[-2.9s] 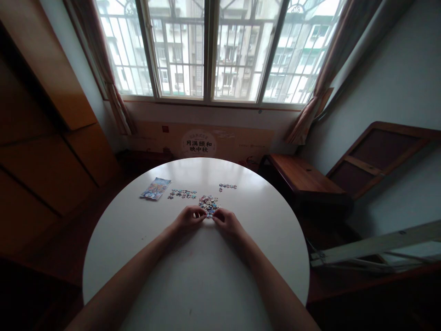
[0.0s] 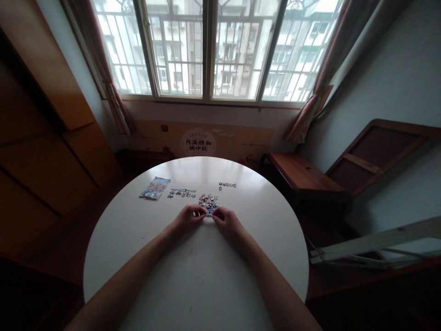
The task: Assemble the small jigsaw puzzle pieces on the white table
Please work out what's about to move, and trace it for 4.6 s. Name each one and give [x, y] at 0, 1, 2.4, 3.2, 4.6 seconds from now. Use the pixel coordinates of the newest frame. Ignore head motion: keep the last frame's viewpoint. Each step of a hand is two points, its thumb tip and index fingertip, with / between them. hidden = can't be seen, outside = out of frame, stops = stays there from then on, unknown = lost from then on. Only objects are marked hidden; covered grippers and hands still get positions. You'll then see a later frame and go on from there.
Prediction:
small jigsaw puzzle piece: hidden hidden [225, 206] [226, 201] [225, 189]
right hand: [214, 217]/[213, 218] [214, 217]/[213, 218] [229, 207]/[228, 209] [224, 208]/[224, 204] [217, 195]/[222, 190]

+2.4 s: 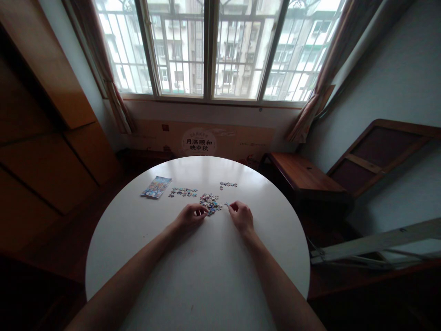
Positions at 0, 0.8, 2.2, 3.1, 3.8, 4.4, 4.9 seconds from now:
small jigsaw puzzle piece: [226, 205] [226, 201] [226, 189] stops
right hand: [230, 207]/[229, 209] [225, 207]/[225, 203] [218, 194]/[223, 189] [219, 205]/[216, 203] [213, 213]/[210, 211] [213, 209]/[211, 209] [210, 213]/[207, 214]

